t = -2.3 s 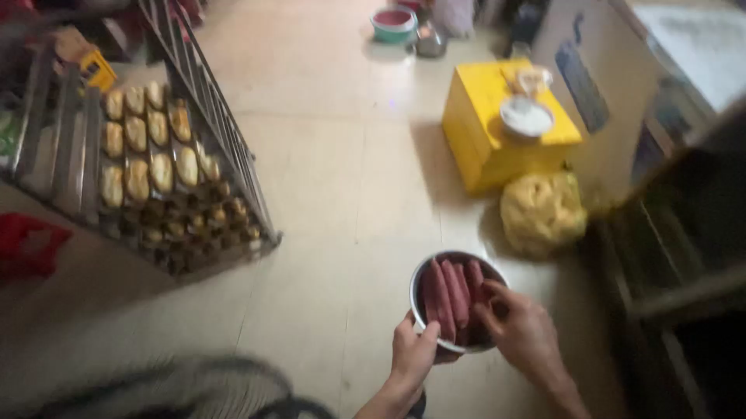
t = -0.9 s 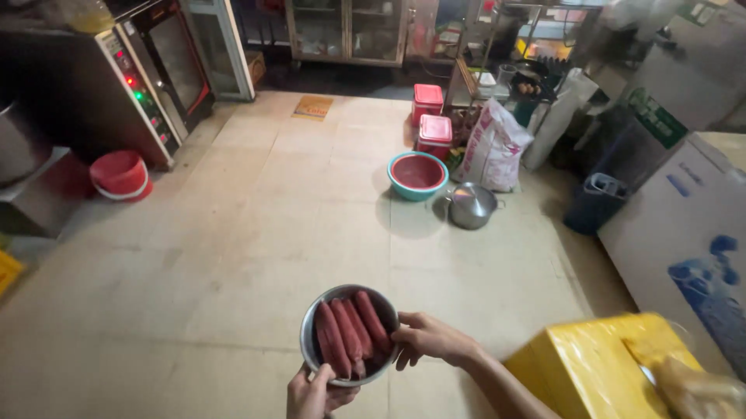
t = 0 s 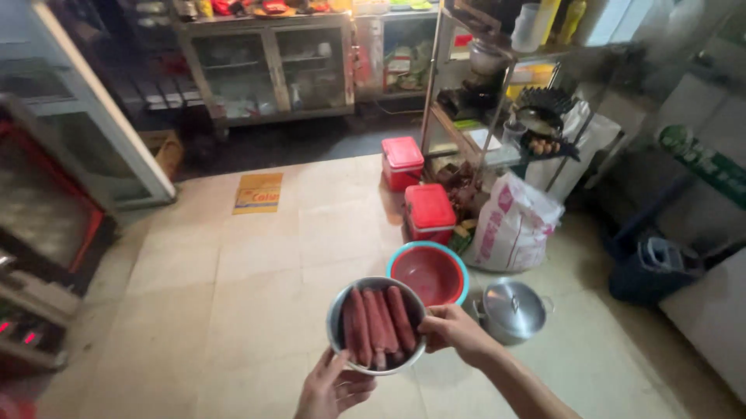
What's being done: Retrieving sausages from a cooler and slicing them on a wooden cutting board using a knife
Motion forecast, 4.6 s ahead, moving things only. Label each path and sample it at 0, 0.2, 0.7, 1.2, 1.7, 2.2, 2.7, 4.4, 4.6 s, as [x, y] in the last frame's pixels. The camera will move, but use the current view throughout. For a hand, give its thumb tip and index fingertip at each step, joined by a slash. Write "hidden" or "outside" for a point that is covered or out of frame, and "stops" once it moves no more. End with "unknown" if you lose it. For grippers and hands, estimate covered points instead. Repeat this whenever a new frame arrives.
metal bowl of red sausages: [377, 326] [355, 237] [390, 118] [430, 85] [455, 85] [488, 96] [494, 97] hidden hidden
translucent plastic measuring jug: [528, 27] [528, 27] [528, 27] [528, 27] [528, 27] [541, 21] [569, 16] hidden hidden
left hand: [345, 353]/[354, 348] [287, 270]/[304, 269] [295, 129]/[306, 135] [350, 70]/[358, 77] [466, 10]/outside [524, 17]/[532, 5] [554, 17]/[560, 2] [316, 4]/[321, 10] [293, 7]/[298, 15]
right hand: [420, 330]/[427, 330] [387, 240]/[395, 240] [407, 130]/[408, 130] [437, 97]/[437, 97] [456, 93]/[454, 93] [489, 105]/[489, 105] [494, 105]/[492, 104] unknown

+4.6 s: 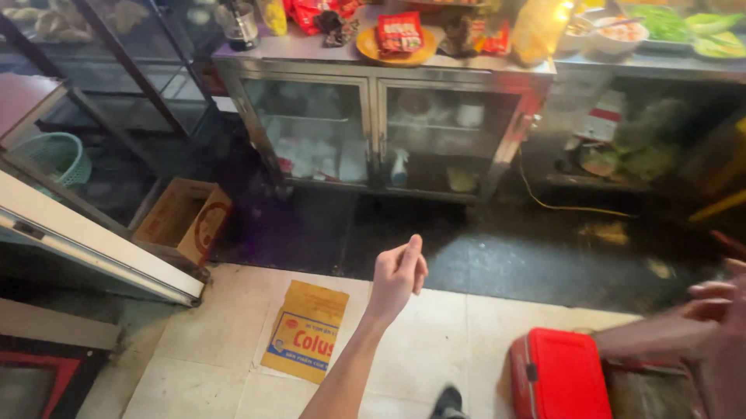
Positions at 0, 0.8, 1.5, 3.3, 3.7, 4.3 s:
red Zozo sausage packet: [399, 33] [399, 33] [398, 32] [401, 18] [401, 25] [407, 18]
left hand: [418, 239]/[428, 273] [385, 70]/[386, 71] [398, 21]/[406, 14] [395, 27]/[398, 27] [390, 28]/[390, 26] [382, 16]/[390, 18]
right hand: [726, 253]/[674, 258] [458, 48]/[454, 47] [409, 26]/[410, 29] unknown

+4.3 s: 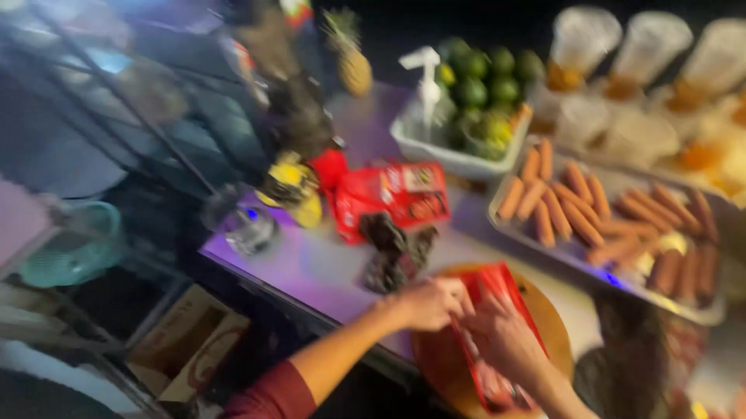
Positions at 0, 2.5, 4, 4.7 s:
red Zozo sausage packet: [499, 338] [437, 260] [418, 240] [429, 234]
left hand: [448, 315]/[462, 322] [408, 244]/[415, 249] [401, 205]/[396, 190] [442, 265]/[439, 257]
right hand: [467, 330]/[471, 340] [427, 258]/[434, 239] [425, 245]/[457, 231] [491, 299]/[525, 288]

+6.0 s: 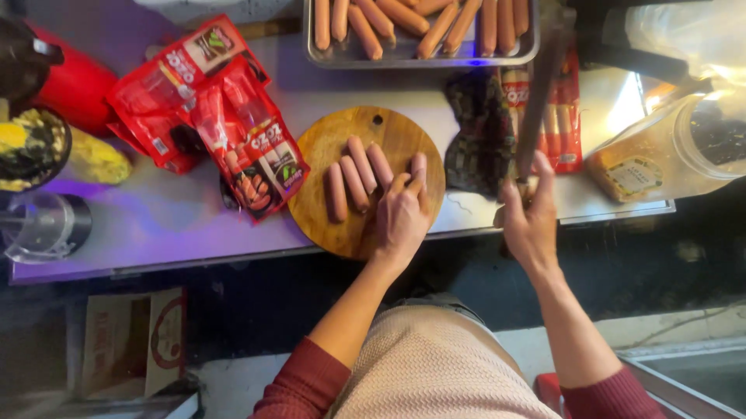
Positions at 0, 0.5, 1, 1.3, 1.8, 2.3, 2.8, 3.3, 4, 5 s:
wooden-handled knife: [530, 134] [429, 171] [422, 179] [418, 177] [422, 195] [453, 175] [439, 179] [426, 178] [420, 189] [488, 175]
pink sausage: [381, 166] [381, 166] [381, 166] [381, 166] [381, 166] [381, 166] [381, 166] [381, 166] [381, 166] [396, 171]
left hand: [422, 185]/[423, 159] [418, 191]/[423, 179] [415, 203]/[420, 196] [414, 208]/[418, 204] [412, 210]/[418, 203] [425, 198]/[423, 168] [420, 191]/[422, 181] [417, 200]/[421, 193] [414, 207]/[419, 202] [397, 164]/[382, 141]
right hand: [509, 185]/[531, 151] [443, 210]/[439, 195] [437, 214]/[433, 198] [433, 217]/[430, 201] [437, 233]/[432, 212] [458, 215]/[455, 186] [449, 212]/[446, 195] [438, 211]/[434, 193] [435, 223]/[429, 202] [486, 208]/[483, 194]

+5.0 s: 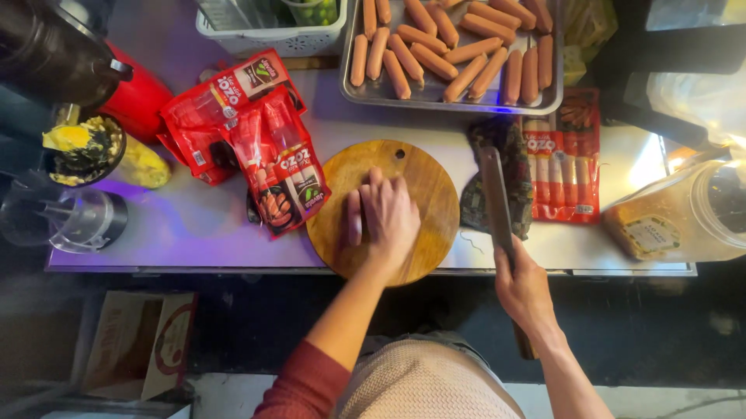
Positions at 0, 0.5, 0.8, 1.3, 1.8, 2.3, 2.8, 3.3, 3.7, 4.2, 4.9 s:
wooden-handled knife: [500, 219] [435, 206] [425, 199] [424, 216] [425, 219] [446, 212] [431, 202] [431, 221] [429, 230] [466, 216] [495, 220]
pink sausage: [411, 205] [418, 208] [416, 210] [416, 207] [418, 205] [429, 210] [422, 211] [424, 211] [423, 208] [431, 204] [457, 25]
left hand: [413, 198]/[401, 175] [426, 219]/[427, 207] [424, 232]/[426, 228] [418, 239]/[423, 234] [419, 240]/[421, 236] [432, 226]/[422, 224] [425, 235]/[429, 226] [423, 238]/[428, 233] [422, 239]/[427, 232] [437, 219]/[427, 208] [405, 196]/[390, 169]
right hand: [496, 250]/[494, 236] [445, 240]/[442, 223] [436, 234]/[433, 217] [434, 246]/[431, 229] [436, 253]/[436, 240] [454, 249]/[452, 235] [440, 236]/[439, 222] [440, 252]/[440, 239] [440, 263]/[440, 248] [468, 257]/[467, 242] [491, 254]/[486, 246]

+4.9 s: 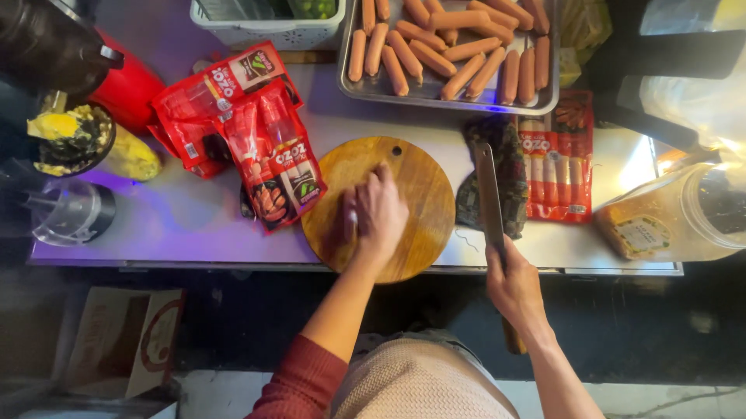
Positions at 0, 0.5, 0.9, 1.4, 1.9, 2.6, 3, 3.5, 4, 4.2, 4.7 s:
wooden-handled knife: [492, 215] [423, 200] [418, 194] [413, 201] [427, 205] [427, 202] [417, 195] [409, 205] [408, 212] [428, 209] [490, 218]
pink sausage: [385, 177] [407, 199] [405, 200] [406, 198] [407, 202] [405, 200] [404, 200] [404, 201] [405, 201] [407, 201] [404, 74]
left hand: [402, 191]/[388, 163] [413, 213]/[417, 204] [413, 224]/[416, 214] [408, 230]/[414, 224] [419, 228]/[418, 218] [414, 212]/[414, 206] [411, 223]/[413, 219] [407, 230]/[411, 228] [406, 232]/[409, 228] [414, 228]/[409, 219] [413, 80]/[412, 113]
right hand: [488, 249]/[483, 242] [432, 234]/[430, 212] [427, 231]/[427, 219] [421, 237]/[421, 224] [433, 243]/[433, 226] [434, 236]/[434, 218] [426, 230]/[425, 212] [421, 240]/[417, 222] [422, 248]/[418, 230] [435, 246]/[434, 227] [488, 248]/[487, 238]

